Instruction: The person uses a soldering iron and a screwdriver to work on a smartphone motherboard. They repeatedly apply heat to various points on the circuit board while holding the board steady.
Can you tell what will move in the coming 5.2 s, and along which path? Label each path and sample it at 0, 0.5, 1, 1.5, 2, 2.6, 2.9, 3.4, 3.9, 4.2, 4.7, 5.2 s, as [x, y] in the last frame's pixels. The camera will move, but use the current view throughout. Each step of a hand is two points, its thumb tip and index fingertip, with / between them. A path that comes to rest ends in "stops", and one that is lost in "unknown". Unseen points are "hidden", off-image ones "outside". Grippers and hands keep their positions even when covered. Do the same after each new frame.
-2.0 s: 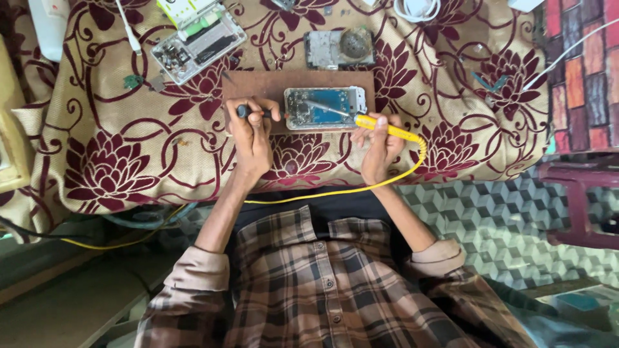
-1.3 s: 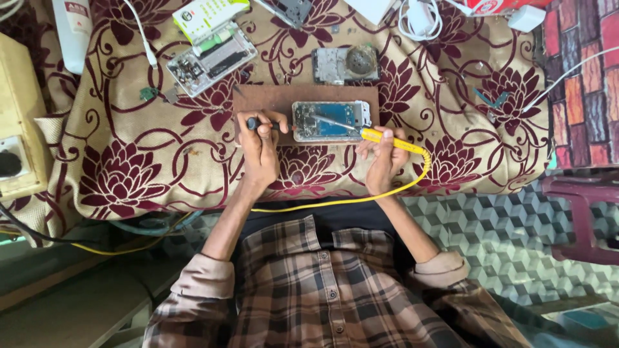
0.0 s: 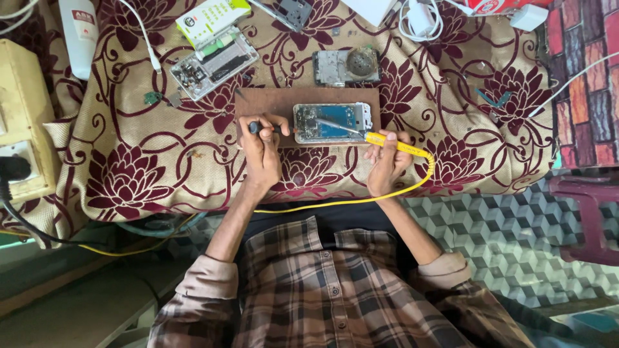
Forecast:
yellow soldering iron: [375, 138] [369, 155] [368, 164] [382, 145] [376, 150] [370, 154] [369, 148] [373, 134] [379, 132] [377, 116] [396, 129] [387, 133]
right hand: [392, 134]/[380, 136] [378, 158]/[377, 157] [385, 165]/[376, 165] [405, 145]/[389, 141] [392, 148]/[382, 147] [383, 157]/[378, 157] [383, 145]/[379, 155] [385, 124]/[386, 144] [394, 125]/[389, 137] [394, 106]/[383, 120] [420, 119]/[396, 133] [403, 136]/[392, 126]

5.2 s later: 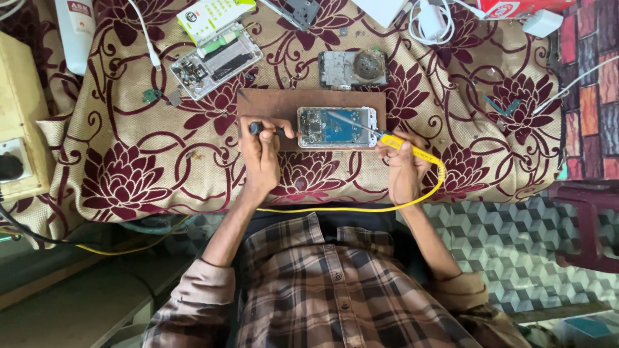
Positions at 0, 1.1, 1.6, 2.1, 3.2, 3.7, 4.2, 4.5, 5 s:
yellow soldering iron: [390, 140] [381, 139] [380, 139] [381, 139] [385, 121] [384, 118] stops
right hand: [406, 144]/[395, 133] [399, 142]/[385, 135] [398, 141]/[385, 135] [399, 139]/[386, 134] [414, 107]/[400, 115] [410, 106]/[387, 114] [405, 105]/[385, 114] [405, 104]/[387, 114] [410, 105]/[389, 115]

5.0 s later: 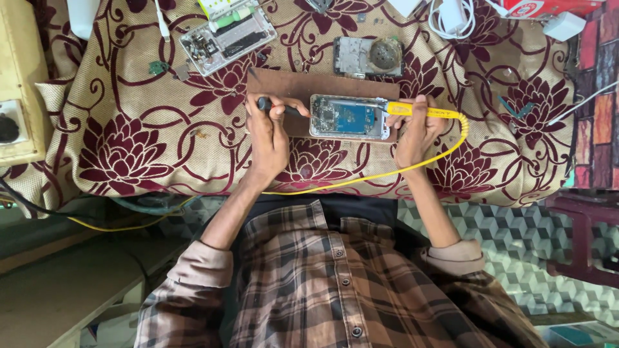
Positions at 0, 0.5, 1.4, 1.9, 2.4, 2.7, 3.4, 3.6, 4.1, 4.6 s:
yellow soldering iron: [397, 108] [409, 129] [401, 113] [398, 122] [394, 125] [389, 129] [378, 135] [378, 135] [356, 114] [348, 84]
black-handled screwdriver: [277, 106] [276, 106] [276, 107] [276, 107] [276, 106] [277, 106] [271, 108] [269, 107] [275, 76] hidden
left hand: [278, 100]/[278, 103] [275, 101]/[276, 105] [276, 102]/[277, 104] [276, 102]/[278, 103] [277, 101]/[277, 102] [277, 100]/[277, 103] [271, 104]/[272, 108] [265, 100]/[269, 104] [241, 114]/[287, 91] [343, 79]/[362, 81]
right hand: [422, 98]/[400, 108] [427, 126]/[415, 131] [428, 117]/[411, 108] [425, 119]/[409, 117] [422, 121]/[406, 120] [414, 128]/[400, 125] [397, 130]/[389, 133] [396, 129]/[387, 131] [343, 105]/[363, 118] [398, 205]/[421, 122]

